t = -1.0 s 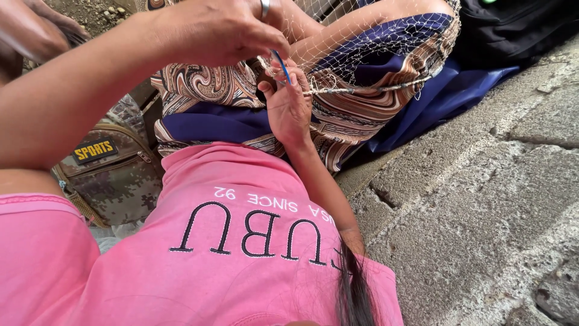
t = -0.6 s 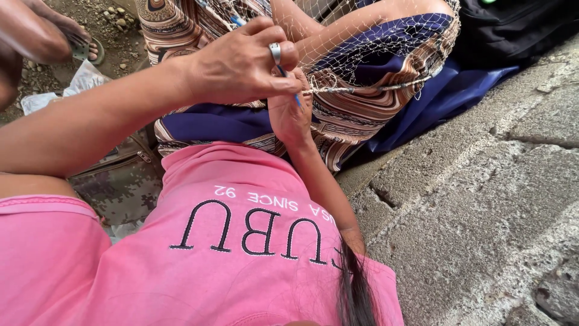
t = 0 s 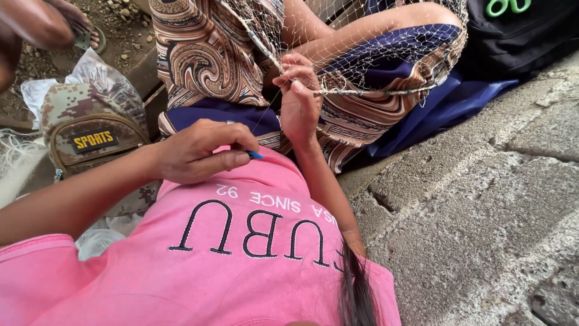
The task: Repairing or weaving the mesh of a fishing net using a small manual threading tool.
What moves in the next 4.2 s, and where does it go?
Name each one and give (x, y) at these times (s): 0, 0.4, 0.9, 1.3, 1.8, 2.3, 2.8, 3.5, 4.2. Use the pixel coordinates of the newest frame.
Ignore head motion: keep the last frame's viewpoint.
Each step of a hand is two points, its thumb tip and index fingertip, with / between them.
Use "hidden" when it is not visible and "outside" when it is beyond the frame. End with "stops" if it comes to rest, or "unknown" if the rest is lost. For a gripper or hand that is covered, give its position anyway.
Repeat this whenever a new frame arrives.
small blue netting needle: (252, 155) (237, 159) (233, 162) (251, 160) (334, 226) (285, 58) (292, 74) (290, 67) (325, 187)
left hand: (244, 157)/(254, 155) (227, 162)/(238, 160) (227, 165)/(234, 166) (243, 166)/(253, 165) (317, 212)/(335, 213) (265, 54)/(274, 53) (266, 60)/(280, 62) (281, 65)/(286, 58) (330, 179)/(332, 183)
right hand: (292, 84)/(286, 79) (288, 84)/(282, 83) (291, 75)/(293, 78) (295, 68)/(294, 67) (288, 69)/(294, 62) (308, 70)/(300, 75) (305, 71)/(296, 76) (306, 71)/(299, 75) (307, 86)/(305, 74)

